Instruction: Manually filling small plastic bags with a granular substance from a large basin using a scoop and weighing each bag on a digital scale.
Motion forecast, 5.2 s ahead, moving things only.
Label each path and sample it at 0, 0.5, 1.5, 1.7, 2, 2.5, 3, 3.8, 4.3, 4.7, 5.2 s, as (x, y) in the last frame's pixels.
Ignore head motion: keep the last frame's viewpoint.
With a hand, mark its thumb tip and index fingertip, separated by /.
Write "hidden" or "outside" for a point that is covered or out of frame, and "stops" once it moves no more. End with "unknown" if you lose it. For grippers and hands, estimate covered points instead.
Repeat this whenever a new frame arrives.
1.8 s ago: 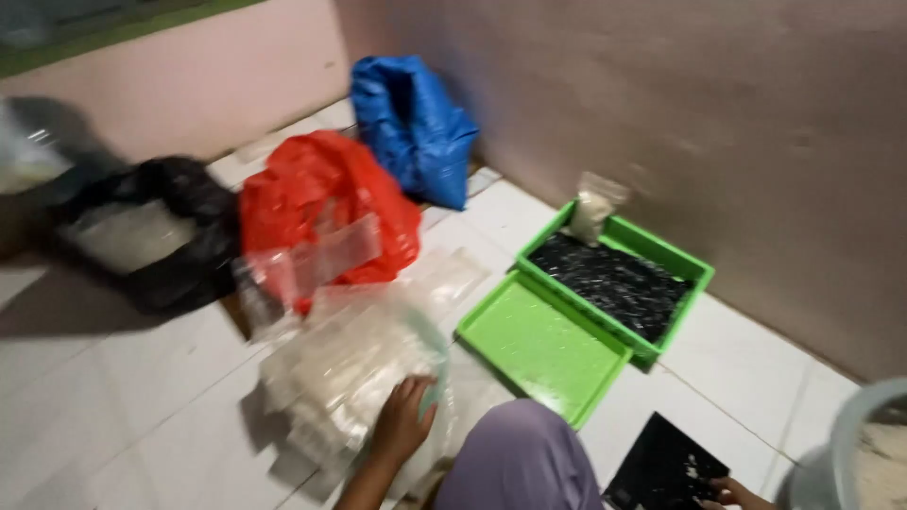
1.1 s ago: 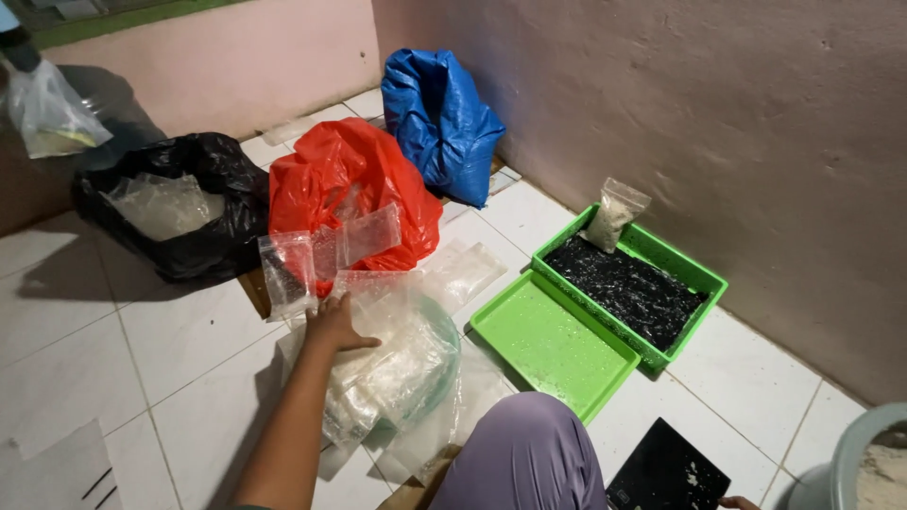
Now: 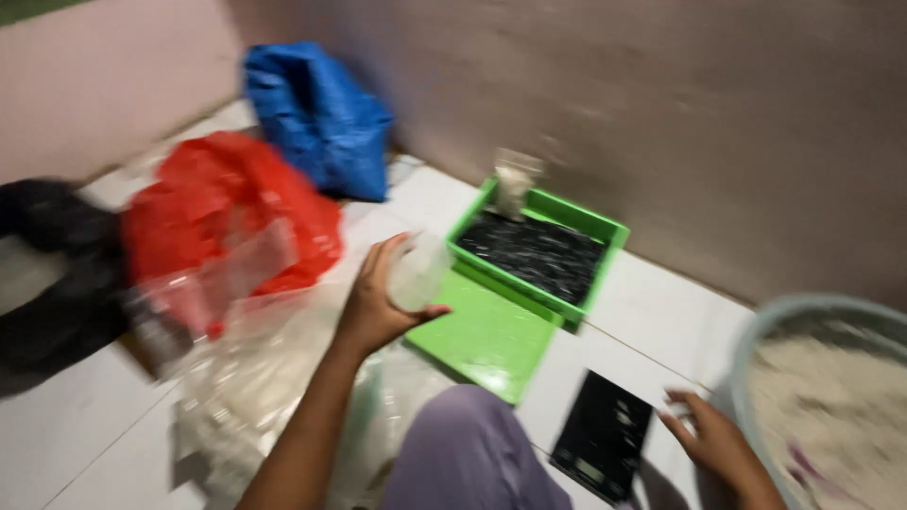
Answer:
small clear plastic bag: (418, 272) (733, 360) (707, 397) (708, 410) (708, 407) (717, 408) (711, 413) (722, 413) (724, 415) (720, 398) (721, 397)
pink plastic scoop: (808, 469) (814, 466) outside (869, 462) (864, 454) (783, 438) (819, 468) (789, 449) (739, 406) (782, 404) (812, 481)
left hand: (447, 315)/(410, 239) (749, 413)/(740, 319) (707, 452)/(716, 367) (716, 457)/(722, 379) (717, 451)/(723, 379) (705, 459)/(723, 376) (714, 449)/(721, 386) (721, 453)/(729, 384) (716, 454)/(731, 379) (722, 441)/(723, 364) (725, 440)/(726, 364)
right hand: (665, 419)/(667, 396) (850, 477)/(855, 475) outside (887, 500)/(869, 488) (895, 495)/(879, 494) (796, 444)/(793, 460) (844, 486)/(852, 503) (815, 467)/(830, 487) (751, 414)/(756, 428) (816, 424)/(822, 442) (809, 504)/(826, 505)

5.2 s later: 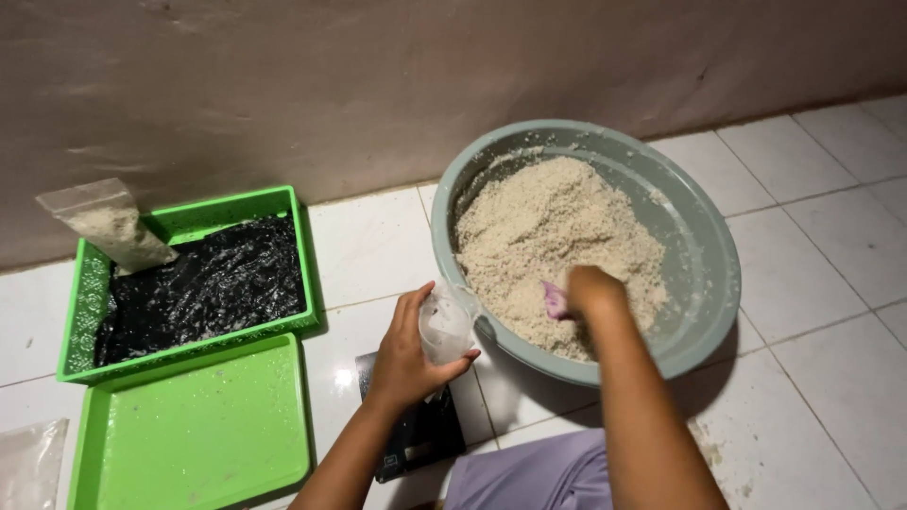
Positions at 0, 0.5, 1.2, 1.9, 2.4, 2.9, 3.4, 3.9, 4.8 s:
small clear plastic bag: (446, 326) (441, 324) (439, 321) (431, 318) (425, 313) (430, 318) (429, 326) (437, 337) (448, 342)
pink plastic scoop: (558, 300) (573, 301) (559, 302) (633, 180) (565, 244) (504, 235) (578, 261) (557, 291) (566, 283)
left hand: (476, 360)/(433, 286) (468, 361)/(426, 286) (469, 355)/(423, 287) (462, 346)/(425, 286) (459, 341)/(416, 279) (450, 345)/(418, 284) (456, 349)/(419, 291) (456, 360)/(428, 305) (466, 371)/(438, 311)
right hand: (567, 318)/(576, 307) (457, 339)/(457, 320) (528, 279)/(548, 270) (654, 207)/(649, 212) (576, 243)/(594, 269) (533, 260)/(532, 265) (589, 278)/(595, 278) (576, 292)/(576, 302) (582, 288)/(591, 293)

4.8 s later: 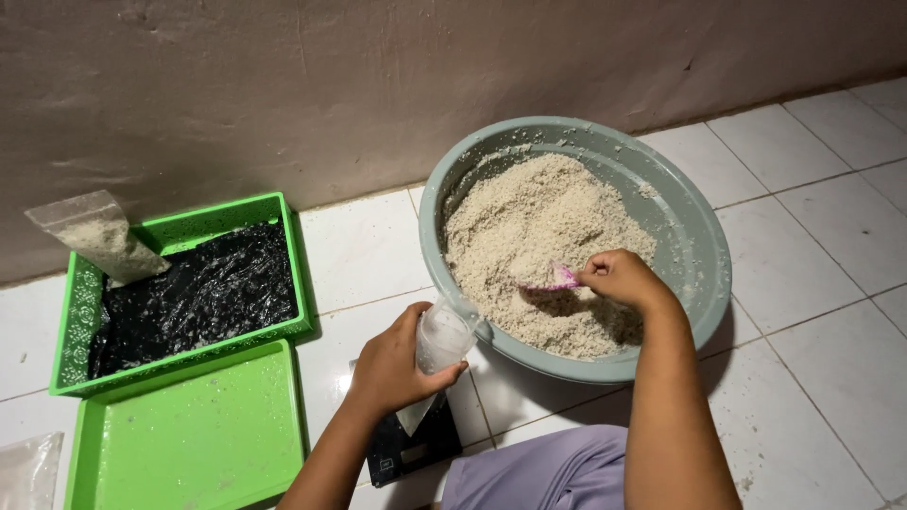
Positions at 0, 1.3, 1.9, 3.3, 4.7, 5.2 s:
pink plastic scoop: (560, 280) (461, 320) (498, 296) (553, 297) (514, 303) (449, 324)
right hand: (576, 285)/(586, 290) (486, 335)/(499, 347) (553, 308)/(549, 320) (571, 289)/(577, 298) (531, 298)/(555, 307) (476, 339)/(484, 338)

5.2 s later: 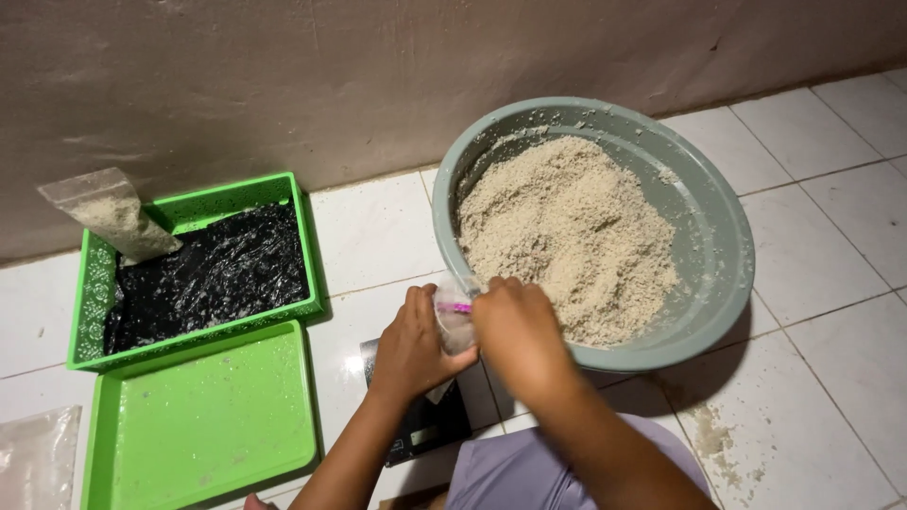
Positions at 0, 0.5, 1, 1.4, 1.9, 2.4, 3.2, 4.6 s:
small clear plastic bag: (453, 320) (455, 316) (449, 315) (452, 321) (456, 323) (460, 323) (528, 234) (535, 234)
pink plastic scoop: (459, 307) (487, 300) (605, 306) (557, 301) (570, 286) (577, 265) (615, 220) (642, 176)
left hand: (477, 354)/(437, 291) (476, 350)/(433, 286) (471, 345)/(428, 286) (473, 352)/(435, 292) (477, 354)/(440, 294) (483, 352)/(446, 290) (546, 275)/(509, 215) (547, 276)/(512, 224)
right hand: (486, 323)/(495, 322) (525, 310)/(531, 322) (626, 315)/(640, 319) (580, 293)/(586, 301) (588, 280)/(598, 288) (597, 265)/(609, 272) (641, 237)/(644, 242) (677, 189)/(688, 205)

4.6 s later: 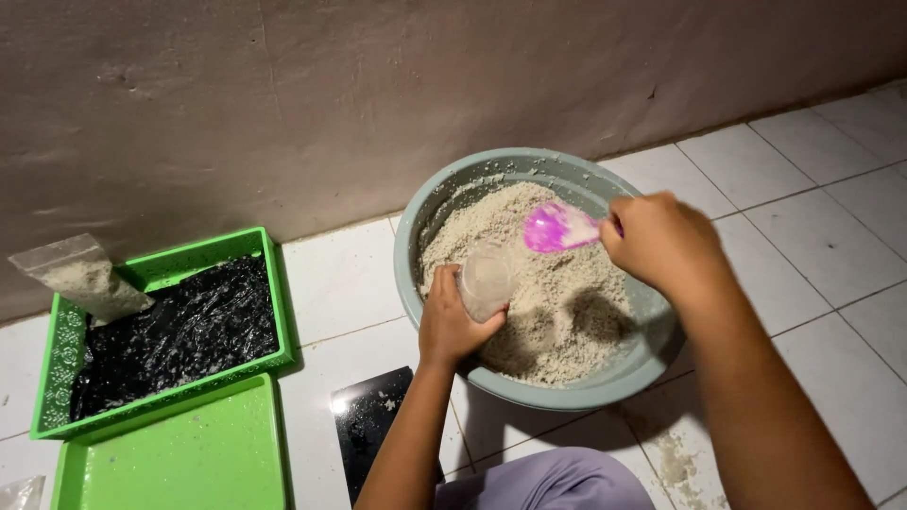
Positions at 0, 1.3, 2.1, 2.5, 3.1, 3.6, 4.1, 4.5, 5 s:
small clear plastic bag: (486, 283) (488, 280) (483, 284) (491, 277) (488, 278) (489, 280) (485, 279) (476, 266) (495, 300)
pink plastic scoop: (574, 229) (564, 282) (489, 263) (567, 240) (548, 283) (548, 261) (569, 310) (540, 321) (540, 333)
left hand: (500, 321)/(464, 275) (502, 319)/(464, 271) (503, 316)/(467, 266) (502, 318)/(465, 268) (502, 320)/(464, 269) (502, 320)/(464, 270) (501, 319)/(464, 270) (503, 284)/(462, 248) (522, 313)/(491, 270)
right hand: (604, 241)/(617, 254) (593, 291)/(596, 296) (522, 266)/(521, 277) (592, 270)/(607, 274) (577, 318)/(579, 307) (585, 286)/(580, 272) (592, 337)/(589, 329) (566, 350)/(565, 329) (524, 304)/(518, 287)

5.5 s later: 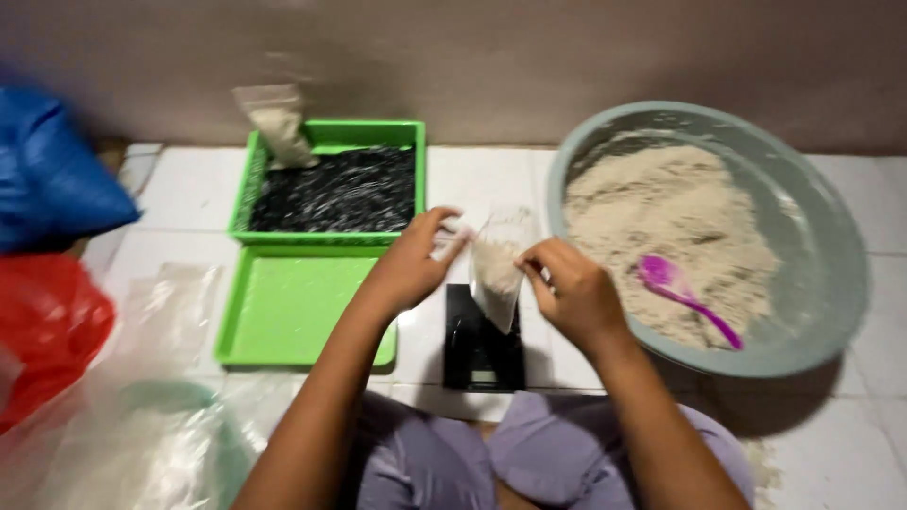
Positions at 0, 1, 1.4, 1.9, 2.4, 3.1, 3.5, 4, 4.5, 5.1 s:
small clear plastic bag: (497, 269) (419, 310) (480, 302) (490, 306) stops
pink plastic scoop: (683, 295) (683, 295) (683, 295) (683, 295) (683, 295) (673, 284) (668, 275) (655, 253) (647, 272) (663, 264)
left hand: (477, 238)/(463, 220) (400, 297)/(394, 303) (458, 289)/(450, 295) (485, 275)/(462, 292) (446, 302)/(425, 307) (453, 320)/(428, 315) (456, 315)/(434, 316) (451, 309)/(434, 320) (452, 307)/(436, 320) (446, 284)/(449, 273)
right hand: (524, 266)/(523, 266) (449, 301)/(450, 307) (513, 290)/(513, 299) (522, 281)/(530, 297) (543, 304)/(546, 311) (693, 307)/(712, 318) (679, 298)/(692, 308) (675, 274)/(670, 267) (667, 283)/(661, 286) (689, 274)/(680, 274)

